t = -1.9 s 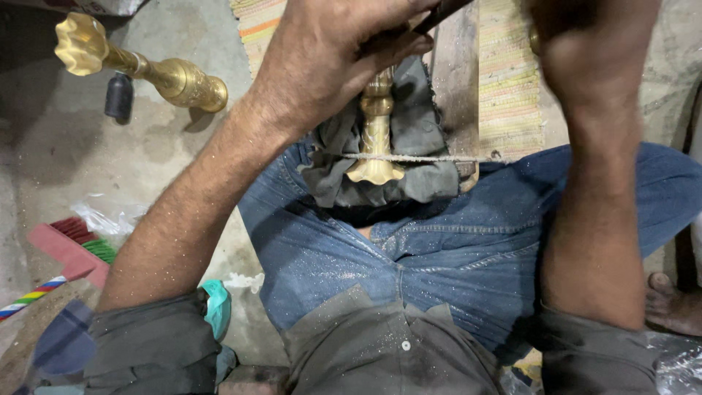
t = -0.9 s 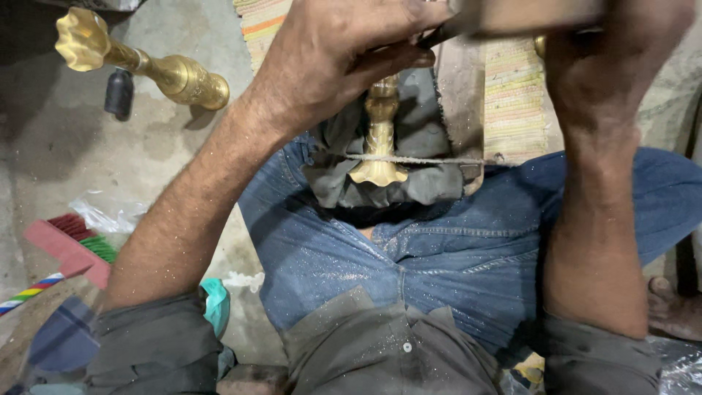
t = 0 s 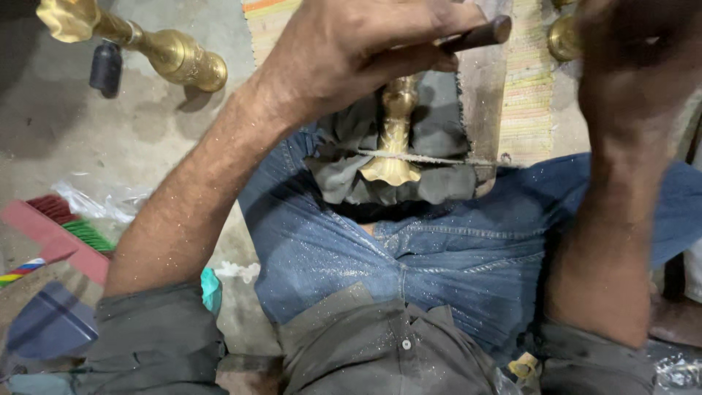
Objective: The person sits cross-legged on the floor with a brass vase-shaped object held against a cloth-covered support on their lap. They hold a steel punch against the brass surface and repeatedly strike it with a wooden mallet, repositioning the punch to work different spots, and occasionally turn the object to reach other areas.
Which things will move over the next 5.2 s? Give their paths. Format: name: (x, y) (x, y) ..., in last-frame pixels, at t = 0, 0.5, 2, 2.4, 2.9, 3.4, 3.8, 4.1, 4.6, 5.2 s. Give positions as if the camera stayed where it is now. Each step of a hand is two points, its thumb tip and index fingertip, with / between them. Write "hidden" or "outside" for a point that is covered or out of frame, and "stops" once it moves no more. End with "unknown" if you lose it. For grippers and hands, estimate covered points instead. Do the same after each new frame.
engraved brass vase: (401, 88) (401, 88) (415, 8) outside (456, 17) stops
steel punch: (466, 39) (457, 50) hidden outside outside outside outside outside outside outside
wooden mallet: (625, 27) (572, 29) outside outside outside outside outside outside outside outside
left hand: (439, 69)/(463, 24) (441, 73)/(467, 32) (438, 215)/(440, 186) (412, 24)/outside (407, 19)/outside (419, 17)/outside (412, 12)/outside (410, 12)/outside (409, 27)/outside (403, 26)/outside
right hand: (627, 4)/outside (632, 20)/(624, 13) (435, 6)/outside (444, 12)/outside outside outside outside outside outside outside

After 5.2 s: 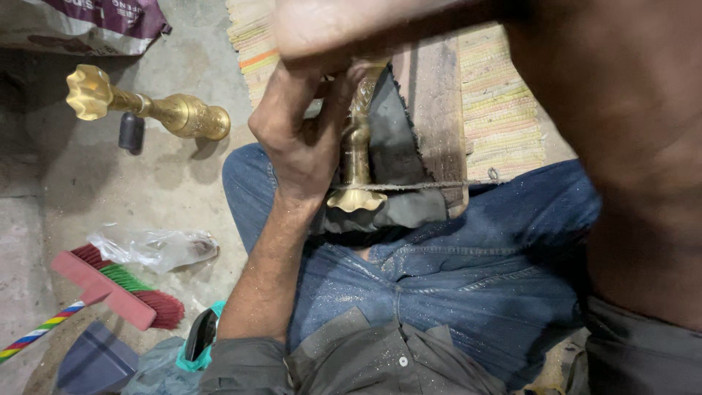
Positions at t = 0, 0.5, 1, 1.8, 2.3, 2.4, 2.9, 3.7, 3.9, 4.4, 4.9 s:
steel punch: (341, 49) (339, 49) (343, 48) (351, 59) (347, 58) (352, 62) (348, 63) (347, 61) (347, 56) (346, 85) (345, 110)
wooden mallet: (400, 24) (405, 7) outside outside (516, 18) (526, 20) (414, 26) (360, 35) (377, 39) (419, 51) (456, 31)
left hand: (357, 72)/(340, 45) (360, 64)/(337, 26) (361, 72)/(340, 36) (368, 78)/(347, 40) (367, 79)/(345, 43) (364, 80)/(342, 45) (363, 74)/(340, 42) (366, 77)/(340, 45) (367, 78)/(340, 47) (364, 89)/(346, 60) (373, 96)/(355, 72)
right hand: (507, 15)/(526, 21) outside/(527, 14) outside/(526, 2) outside/(523, 3) unknown

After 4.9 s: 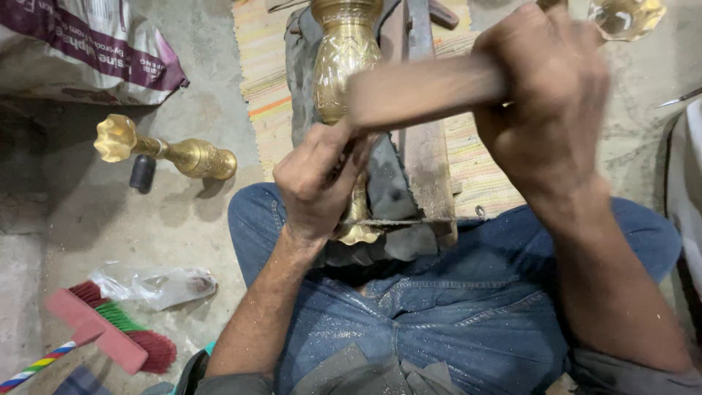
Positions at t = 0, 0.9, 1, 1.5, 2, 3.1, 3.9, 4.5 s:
steel punch: (344, 154) (321, 108) (319, 103) (384, 84) (394, 79) (400, 77) (391, 89) (396, 92)
wooden mallet: (439, 90) (481, 91) (507, 63) (477, 79) (529, 52) (572, 60) (506, 75) (584, 86)
left hand: (370, 142)/(353, 122) (372, 136)/(362, 123) (357, 123)/(345, 99) (387, 114)/(380, 68) (394, 106)/(386, 71) (398, 112)/(391, 68) (393, 115)/(390, 70) (390, 124)/(391, 82)
right hand: (488, 64)/(489, 60) (491, 75)/(503, 66) (490, 76)/(520, 59) (488, 97)/(501, 77) (493, 62)/(499, 37) (537, 81)/(547, 76) (549, 97)/(555, 91) (537, 102)/(552, 93)

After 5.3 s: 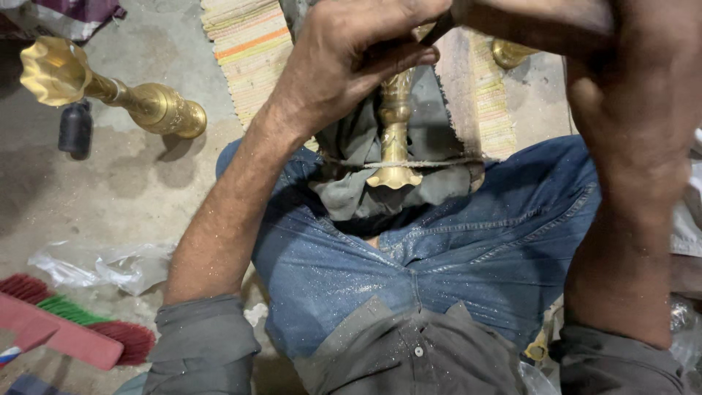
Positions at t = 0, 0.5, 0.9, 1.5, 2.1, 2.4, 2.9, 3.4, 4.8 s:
engraved brass vase: (395, 86) (395, 86) (395, 86) (395, 86) (395, 86) (395, 86) (399, 37) (426, 39) (426, 39)
steel punch: (435, 31) (440, 33) (437, 40) (427, 42) (417, 66) (353, 33) (296, 99) (361, 13) (367, 12)
wooden mallet: (543, 22) (571, 24) (551, 32) (629, 30) (593, 49) outside outside outside outside
left hand: (427, 61)/(441, 10) (429, 67)/(447, 20) (430, 66)/(444, 21) (413, 71)/(427, 28) (403, 88)/(412, 54) (370, 69)/(369, 39) (320, 109)/(301, 80) (383, 43)/outside (390, 43)/outside
right hand: (588, 54)/(622, 5) (597, 57)/(605, 41) (614, 65)/(631, 37) (588, 55)/(596, 48) (590, 64)/(589, 42) (497, 33)/(534, 10) (420, 21)/outside outside outside

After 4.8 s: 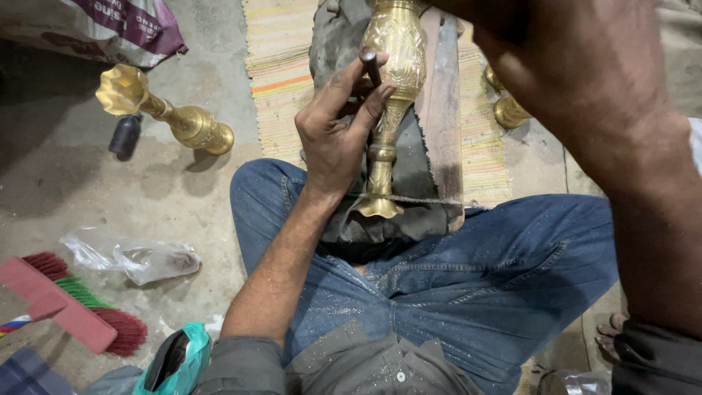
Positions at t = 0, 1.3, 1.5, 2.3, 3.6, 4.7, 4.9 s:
steel punch: (372, 69) (375, 85) (371, 76) (372, 77) hidden (385, 102) (384, 99)
wooden mallet: (488, 13) (423, 32) (457, 29) (419, 39) (422, 65) (423, 64) (428, 70)
left hand: (390, 95)/(375, 58) (391, 105)/(376, 75) (389, 101)/(375, 71) (387, 96)/(369, 65) (390, 109)/(373, 80) (393, 113)/(378, 91) (391, 109)/(372, 78)
right hand: (506, 23)/(514, 5) (473, 38)/(494, 28) (486, 25)/(503, 18) (497, 42)/(504, 40) (468, 63)/(490, 51) (506, 60)/(509, 67) (507, 67)/(511, 60)

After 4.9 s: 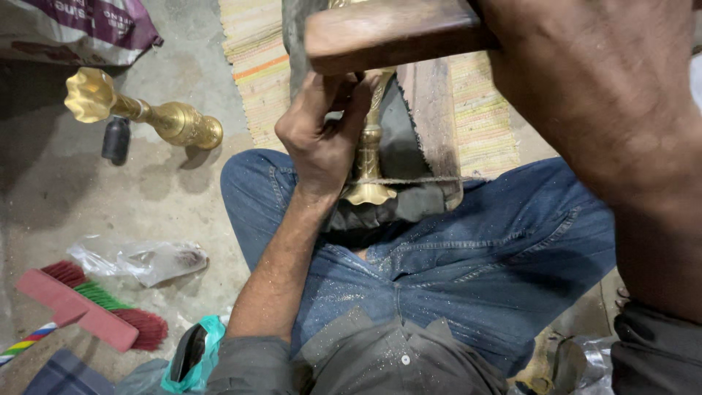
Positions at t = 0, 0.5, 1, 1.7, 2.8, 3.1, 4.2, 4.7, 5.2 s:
engraved brass vase: (378, 93) (378, 93) (378, 93) (378, 93) (373, 48) (372, 50) (374, 100) stops
steel punch: (363, 73) (358, 64) (360, 63) (350, 81) (453, 182) (387, 121) (415, 34) (410, 28) (421, 20)
wooden mallet: (406, 35) (412, 23) (497, 22) (505, 10) outside outside outside (481, 7) (519, 9)
left hand: (373, 84)/(347, 51) (374, 85)/(350, 58) (375, 85)/(354, 57) (370, 93)/(355, 80) (454, 198)/(459, 171) (403, 141)/(403, 120) (413, 63)/(416, 23) (409, 56)/(409, 15) (417, 54)/(415, 12)
right hand: (494, 21)/(498, 11) (503, 24)/(504, 33) (502, 22)/(486, 16) (472, 22)/(488, 31) (394, 41)/outside (386, 42)/outside (513, 8)/outside (530, 33)/(517, 14) (507, 21)/(524, 9)

